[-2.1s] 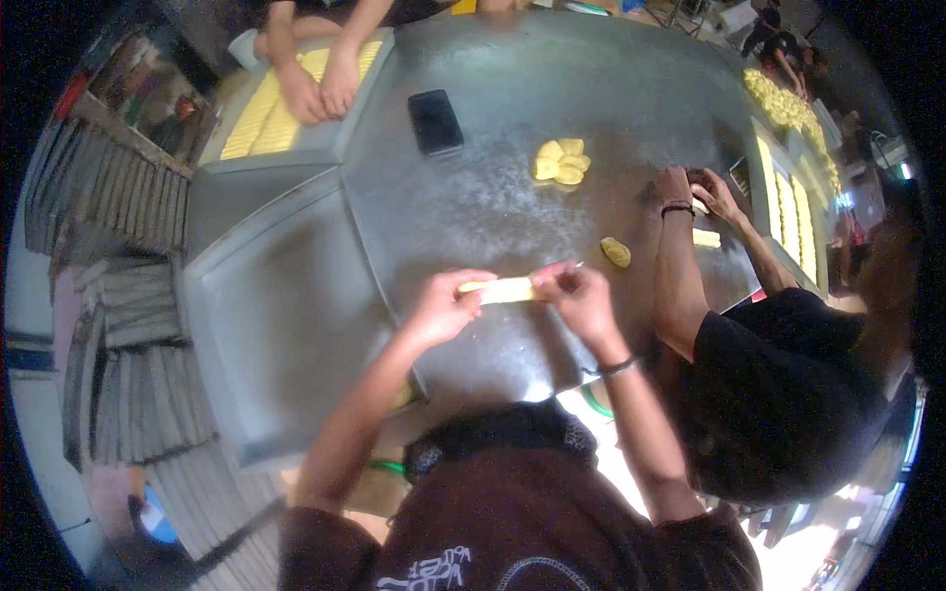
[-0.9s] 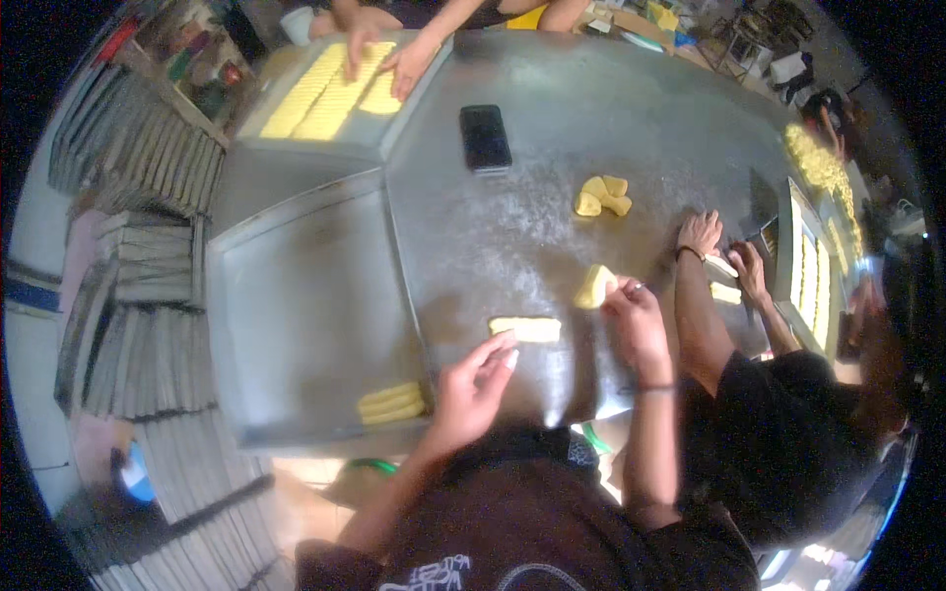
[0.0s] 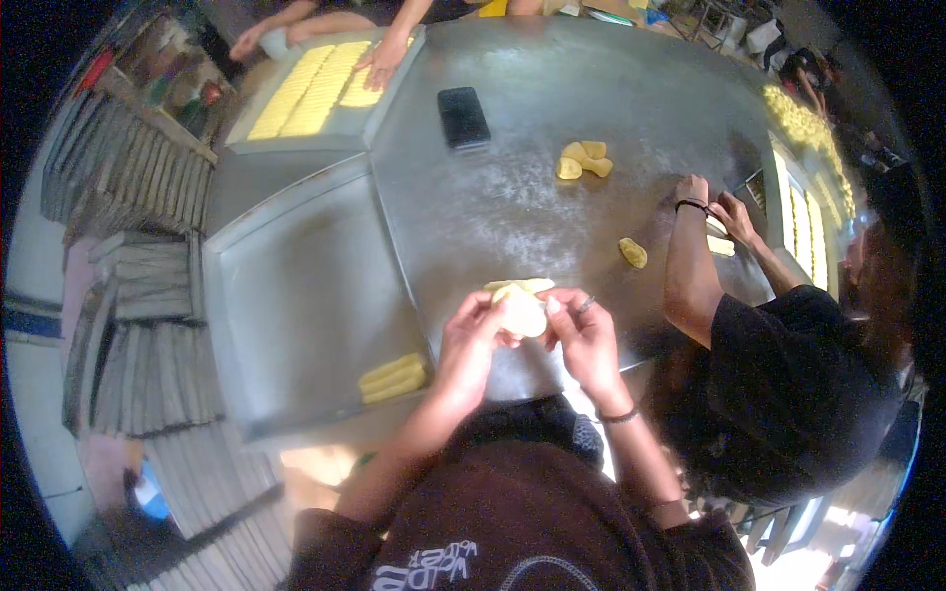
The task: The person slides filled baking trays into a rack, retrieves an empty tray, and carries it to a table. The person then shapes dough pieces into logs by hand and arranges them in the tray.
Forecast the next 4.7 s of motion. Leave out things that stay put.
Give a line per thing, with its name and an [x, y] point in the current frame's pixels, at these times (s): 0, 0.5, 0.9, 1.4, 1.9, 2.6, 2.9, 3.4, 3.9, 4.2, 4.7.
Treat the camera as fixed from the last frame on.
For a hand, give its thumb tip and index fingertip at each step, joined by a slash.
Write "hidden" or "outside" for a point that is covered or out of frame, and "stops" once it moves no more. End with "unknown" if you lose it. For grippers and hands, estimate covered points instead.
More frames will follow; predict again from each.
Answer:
yellow dough piece: [519, 312] [502, 321] [481, 312] [501, 314] [540, 330] [592, 330] [594, 327] [571, 328] [577, 327] [591, 329] [598, 334]
left hand: [509, 304]/[513, 298] [482, 290]/[493, 295] [473, 295]/[494, 299] [516, 321]/[521, 323] [539, 344]/[529, 340] [555, 343]/[552, 339] [564, 340]/[556, 336] [552, 346]/[532, 331] [543, 338]/[522, 323] [580, 357]/[571, 330] [566, 348]/[567, 327]
right hand: [547, 310]/[540, 298] [520, 325]/[513, 319] [510, 353]/[504, 329] [525, 330]/[529, 319] [541, 343]/[538, 337] [572, 349]/[573, 342] [572, 338]/[577, 332] [557, 347]/[573, 334] [584, 336]/[589, 313] [578, 346]/[582, 333] [585, 338]/[590, 332]

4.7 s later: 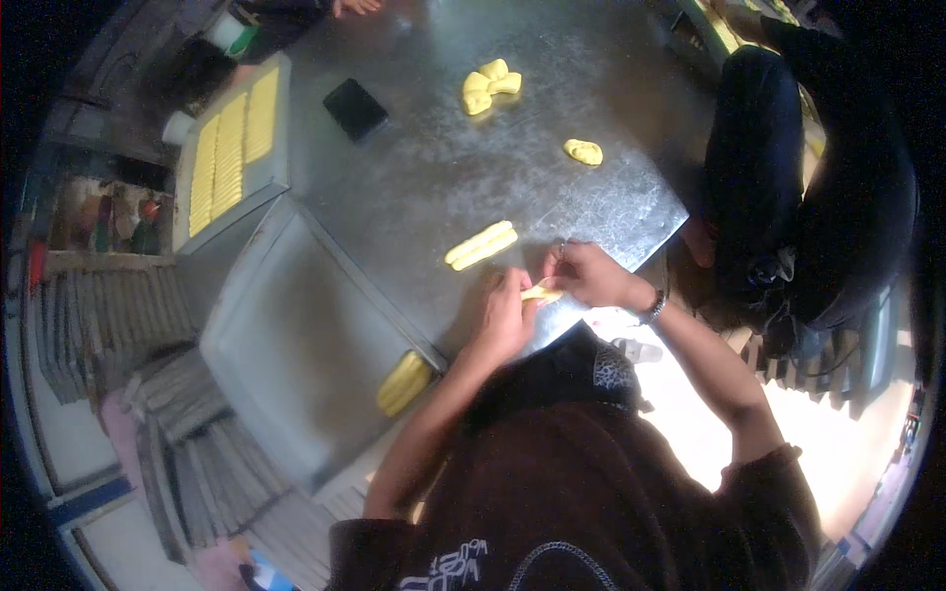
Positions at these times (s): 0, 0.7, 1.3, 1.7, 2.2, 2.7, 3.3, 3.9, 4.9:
yellow dough piece: [538, 294] [513, 276] [505, 278] [485, 284] [452, 250] [449, 238] [457, 247] [450, 244] [452, 230]
left hand: [536, 301]/[527, 280] [518, 277]/[505, 240] [506, 284]/[502, 247] [483, 294]/[481, 277] [445, 251]/[437, 241] [433, 240]/[400, 230] [459, 246]/[441, 243] [437, 243]/[404, 240] [423, 233]/[410, 231]
right hand: [549, 286]/[551, 278] [522, 264]/[526, 261] [521, 274]/[513, 258] [496, 277]/[488, 266] [459, 240]/[460, 230] [465, 224]/[469, 202] [454, 238]/[466, 216] [464, 223]/[472, 198] [468, 212]/[481, 193]

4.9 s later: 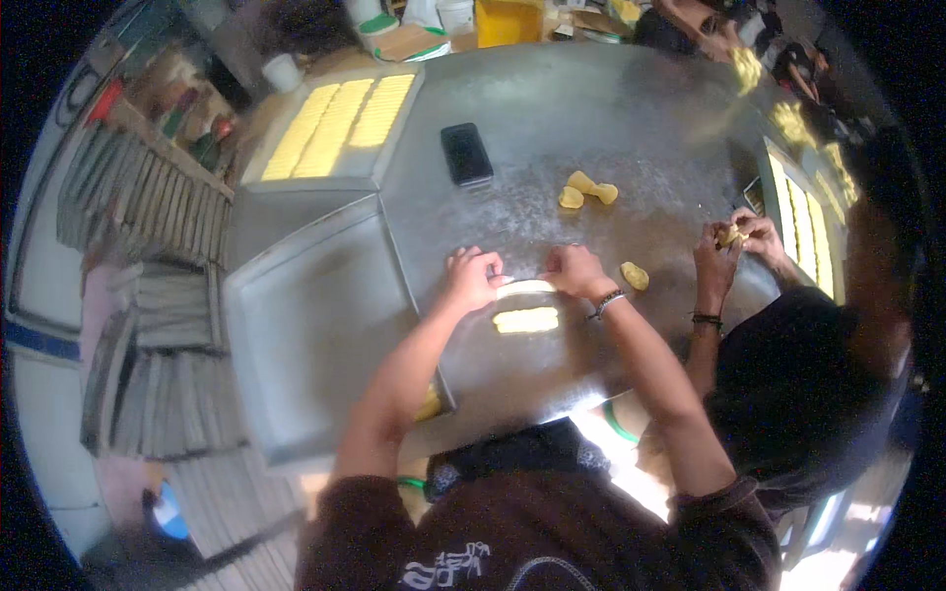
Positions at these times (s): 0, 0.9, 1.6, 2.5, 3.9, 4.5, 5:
yellow dough piece: [525, 287] [524, 301] [522, 308] [536, 301] [513, 316] [422, 344] [347, 359]
yellow dough log: [525, 315] [525, 315] [525, 315] [535, 312] [525, 317] [469, 337] [392, 350]
yellow dough log: [526, 327] [526, 327] [526, 327] [538, 322] [522, 330] [446, 361] [366, 370]
left hand: [504, 279]/[495, 272] [498, 305]/[506, 298] [501, 334]/[497, 297] [526, 334]/[521, 297] [504, 348]/[501, 312] [413, 365]/[426, 338] [326, 376]/[334, 360]
right hand: [542, 279]/[555, 269] [544, 304]/[545, 294] [549, 302]/[550, 295] [556, 297]/[554, 291] [526, 337]/[529, 315] [440, 354]/[449, 334] [368, 353]/[366, 344]

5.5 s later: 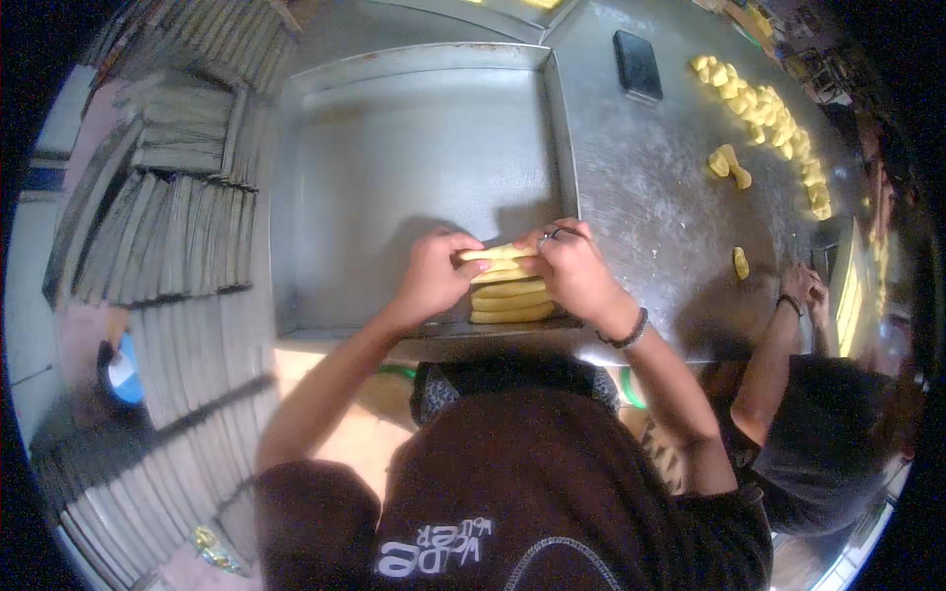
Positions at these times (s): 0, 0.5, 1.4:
yellow dough piece: [500, 254] [496, 264] [522, 257]
yellow dough log: [504, 266] [497, 278] [523, 268]
yellow dough log: [504, 276] [497, 289] [523, 278]
left hand: [485, 264]/[480, 250] [479, 266]/[478, 244] [504, 274]/[519, 249]
right hand: [535, 262]/[527, 249] [530, 269]/[521, 259] [560, 268]/[548, 255]

